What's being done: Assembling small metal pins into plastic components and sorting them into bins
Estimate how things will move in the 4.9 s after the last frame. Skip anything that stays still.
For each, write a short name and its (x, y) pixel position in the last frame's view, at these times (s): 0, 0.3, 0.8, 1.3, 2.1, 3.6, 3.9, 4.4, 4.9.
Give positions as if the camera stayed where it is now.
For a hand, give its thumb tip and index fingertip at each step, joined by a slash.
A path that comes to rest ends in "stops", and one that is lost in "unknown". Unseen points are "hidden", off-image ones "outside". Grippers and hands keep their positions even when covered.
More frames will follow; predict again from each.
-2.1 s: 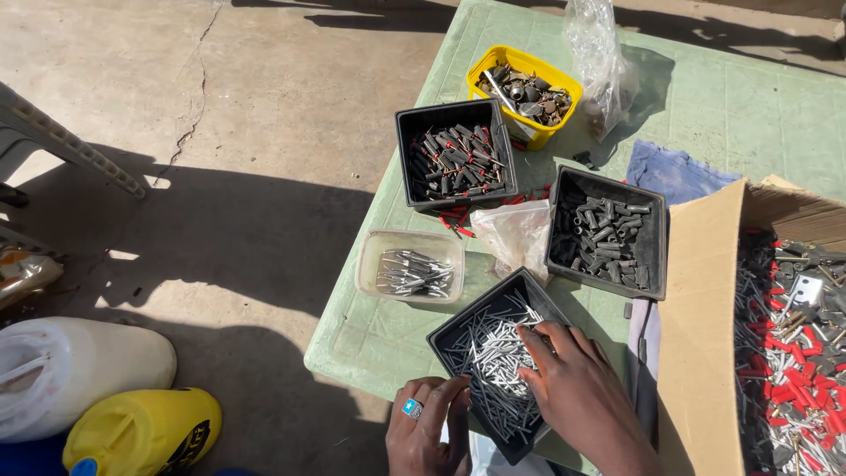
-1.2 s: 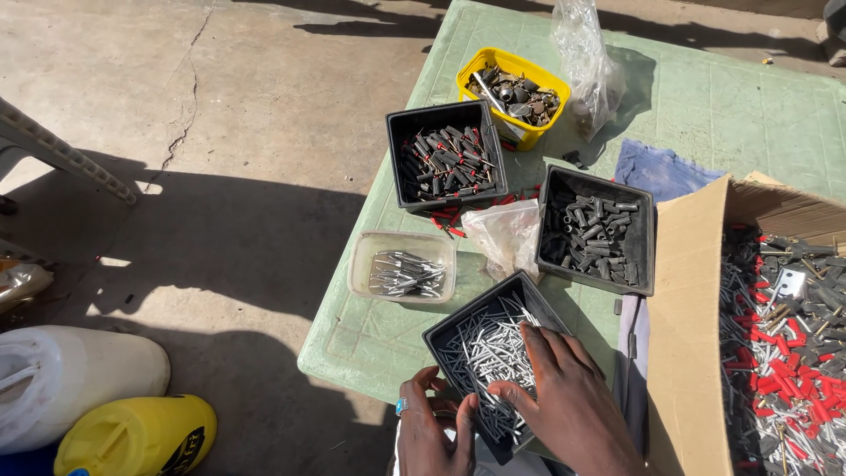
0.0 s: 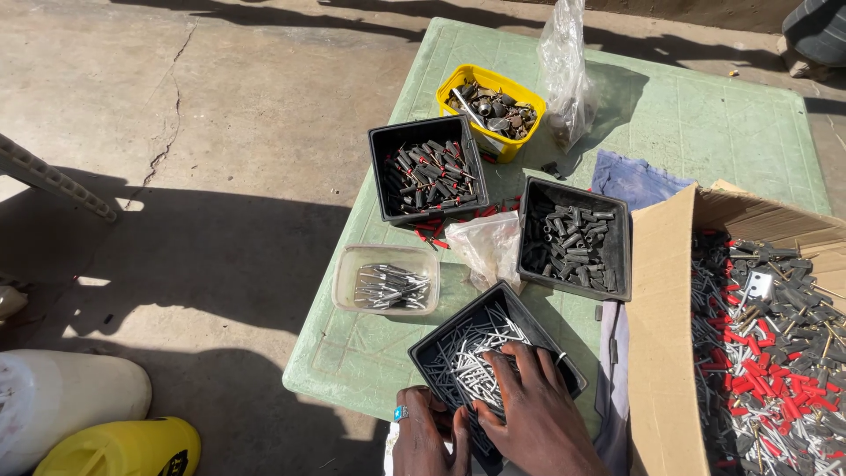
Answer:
black square plastic bin: (575, 238) (575, 238) (575, 238) (578, 236) outside outside (587, 217) (581, 249) (580, 253)
clear plastic tub: (386, 280) (386, 280) (386, 280) (386, 280) (386, 280) (386, 280) (386, 280) (389, 283) (419, 257)
bunch of black plastic sleeves: (572, 245) (572, 245) (572, 245) (575, 242) (828, 315) hidden hidden hidden hidden
bunch of black sleeves with silver pins: (391, 287) (391, 287) (391, 287) (391, 287) (391, 287) (391, 287) (391, 287) (392, 289) (413, 266)
left hand: (461, 408)/(440, 414) (462, 409)/(440, 410) (459, 408)/(440, 409) (457, 401)/(436, 412) (452, 398)/(436, 411) (459, 412)/(443, 412) (454, 393)/(429, 397) (349, 275)/(333, 286) (367, 246)/(355, 252)
right hand: (479, 401)/(487, 354) (477, 402)/(487, 356) (568, 305)/(580, 283) (565, 288)/(563, 287) outside outside (585, 295)/(587, 280) (565, 303)/(575, 289) (575, 325)/(582, 295)

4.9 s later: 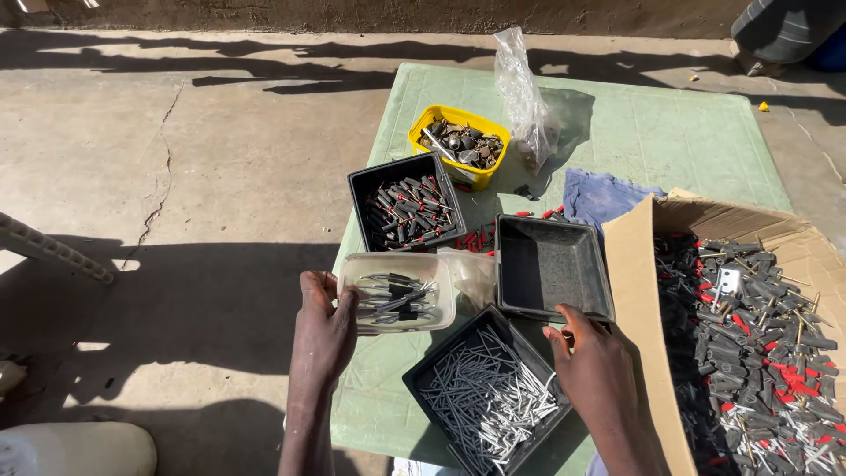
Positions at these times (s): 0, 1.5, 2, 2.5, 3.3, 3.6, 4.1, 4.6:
clear plastic tub: (397, 291) (375, 302) (366, 333) (375, 329) stops
bunch of black sleeves with silver pins: (395, 299) (544, 277) stops
black plastic sleeve: hidden hidden hidden hidden hidden (500, 375) (467, 373) (480, 389)
thin silver pin: hidden hidden hidden hidden hidden hidden (521, 373) (512, 388)
left hand: (347, 286)/(338, 292) (331, 310)/(320, 308) (324, 334)/(309, 343) unknown
right hand: (555, 338)/(558, 308) (548, 347)/(567, 312) (558, 407)/(567, 393) (720, 370)/(717, 340) (552, 394)/(537, 364) (524, 409)/(509, 391) (526, 383)/(520, 378) (544, 389)/(530, 382)

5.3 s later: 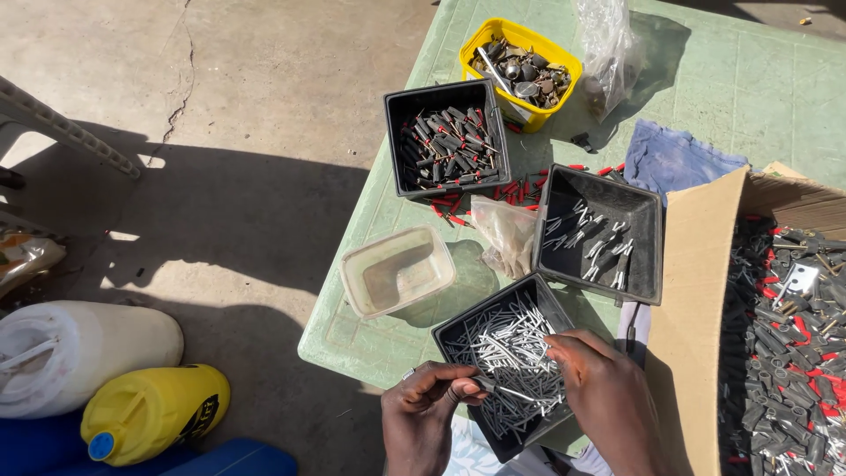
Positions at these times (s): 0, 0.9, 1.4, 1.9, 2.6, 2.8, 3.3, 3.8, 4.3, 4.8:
black plastic sleeve: (482, 383) (467, 379) (472, 377) (494, 392) (505, 394) (514, 393) (515, 392) (522, 392) (486, 378) (496, 382)
thin silver pin: (514, 394) (495, 385) (501, 382) (521, 401) (530, 400) (533, 401) (539, 398) hidden hidden hidden
thin silver pin: hidden hidden (546, 372) (579, 380) (586, 382) (587, 379) (588, 375) (588, 370) (539, 395) (549, 374)
left hand: (475, 379)/(474, 371) (456, 378)/(458, 373) (463, 375)/(463, 368) (483, 387)/(484, 382) (491, 393)/(491, 387) (498, 393)/(497, 383) (499, 391)/(503, 381) (503, 391)/(515, 381) (465, 377)/(477, 365) (478, 380)/(489, 369)
right hand: (564, 360)/(549, 339) (524, 378)/(512, 360) (560, 378)/(551, 371) (552, 406)/(546, 401) (560, 407)/(546, 397) (543, 406)/(539, 399) (559, 401)/(553, 393) (550, 397)/(539, 384) (528, 404)/(536, 394) (550, 374)/(541, 364)

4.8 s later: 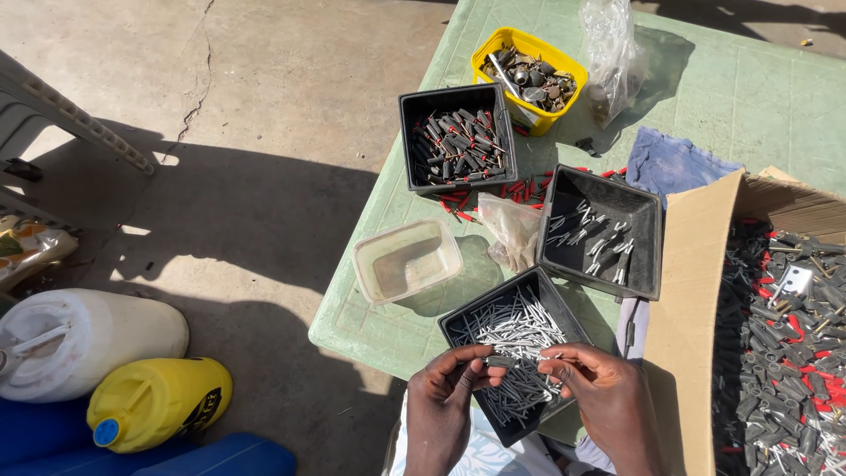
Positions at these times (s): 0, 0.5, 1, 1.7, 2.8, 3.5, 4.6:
black plastic sleeve: (500, 361) (504, 362) (524, 371) (521, 368) (489, 358) (500, 360) (511, 367)
thin silver pin: (550, 360) (578, 355) (553, 370) hidden hidden hidden hidden
thin silver pin: hidden hidden hidden hidden (551, 321) (590, 334) (561, 363)
left hand: (482, 358)/(493, 350) (485, 357)/(497, 349) (501, 366)/(510, 357) (501, 366)/(519, 354) (471, 356)/(489, 351) (482, 356)/(501, 352) (489, 355)/(502, 358)
right hand: (551, 359)/(542, 350) (580, 346)/(565, 336) (574, 360)/(574, 350) (541, 379)/(544, 350) (550, 323)/(538, 316) (589, 339)/(582, 328) (553, 369)/(552, 357)

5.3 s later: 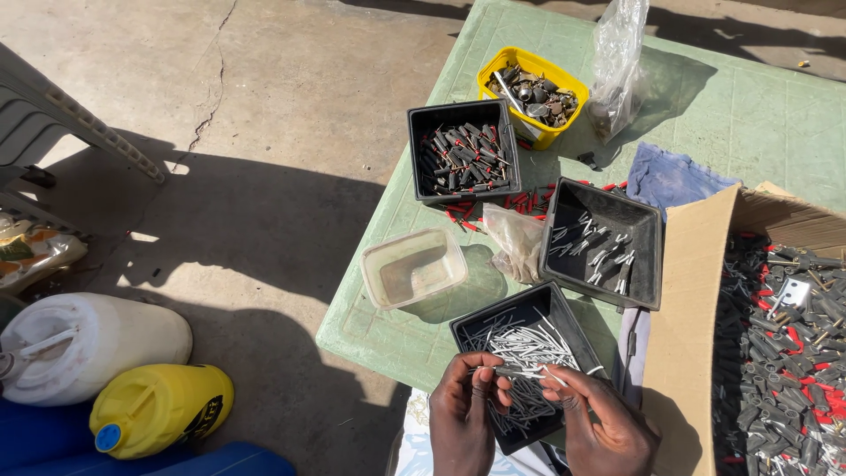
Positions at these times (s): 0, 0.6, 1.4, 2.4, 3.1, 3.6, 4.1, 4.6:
thin silver pin: (555, 378) (542, 400) (523, 420) (569, 423) (599, 433) (787, 469) (770, 373) (779, 374)
left hand: (484, 362)/(500, 364) (495, 370)/(504, 359) (490, 370)/(501, 352) (513, 363)/(510, 359) (607, 251)/(580, 252) (520, 376)/(520, 365) (537, 380)/(544, 376) (588, 402)/(590, 404)
right hand: (566, 376)/(548, 365) (537, 400)/(531, 391) (524, 427)/(509, 420) (560, 425)/(551, 418) (592, 434)/(584, 428) outside/(759, 457) (769, 370)/(763, 373) (796, 391)/(786, 376)

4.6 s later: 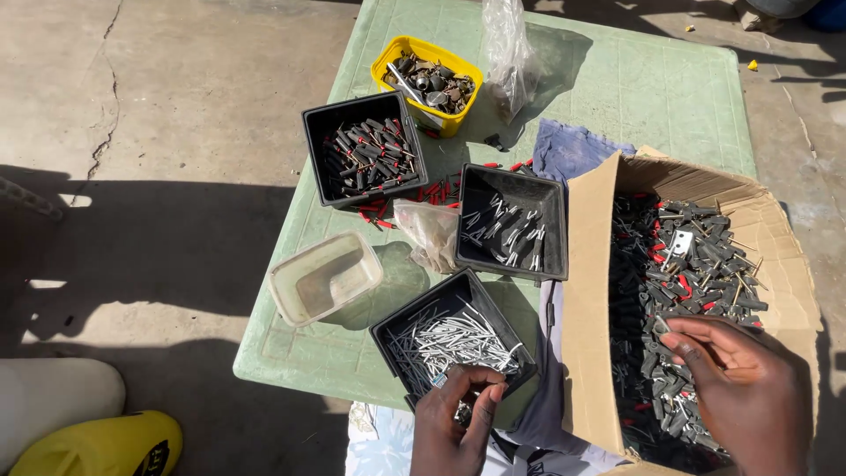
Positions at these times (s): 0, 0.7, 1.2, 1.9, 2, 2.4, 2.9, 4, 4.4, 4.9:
black bin of silver pins: (453, 348) (453, 348) (453, 366) stops
black plastic sleeve: (465, 407) (413, 389) (394, 382) (408, 375) (411, 375) (413, 371) (432, 367) (435, 368) (449, 378) (456, 387)
left hand: (496, 386)/(501, 386) (392, 388)/(403, 383) (381, 380)/(394, 381) (392, 375)/(403, 376) (395, 374)/(408, 376) (399, 370)/(408, 371) (413, 359)/(422, 355) (422, 362)/(428, 356) (439, 376)/(441, 366) (439, 382)/(440, 378)
right hand: (678, 338)/(670, 326) (479, 366)/(477, 367) (444, 367)/(448, 342) (461, 353)/(464, 340) (464, 354)/(461, 335) (464, 354)/(470, 355) (469, 378)/(456, 363) (473, 381)/(459, 374) (468, 386)/(468, 378) (479, 387)/(476, 376)

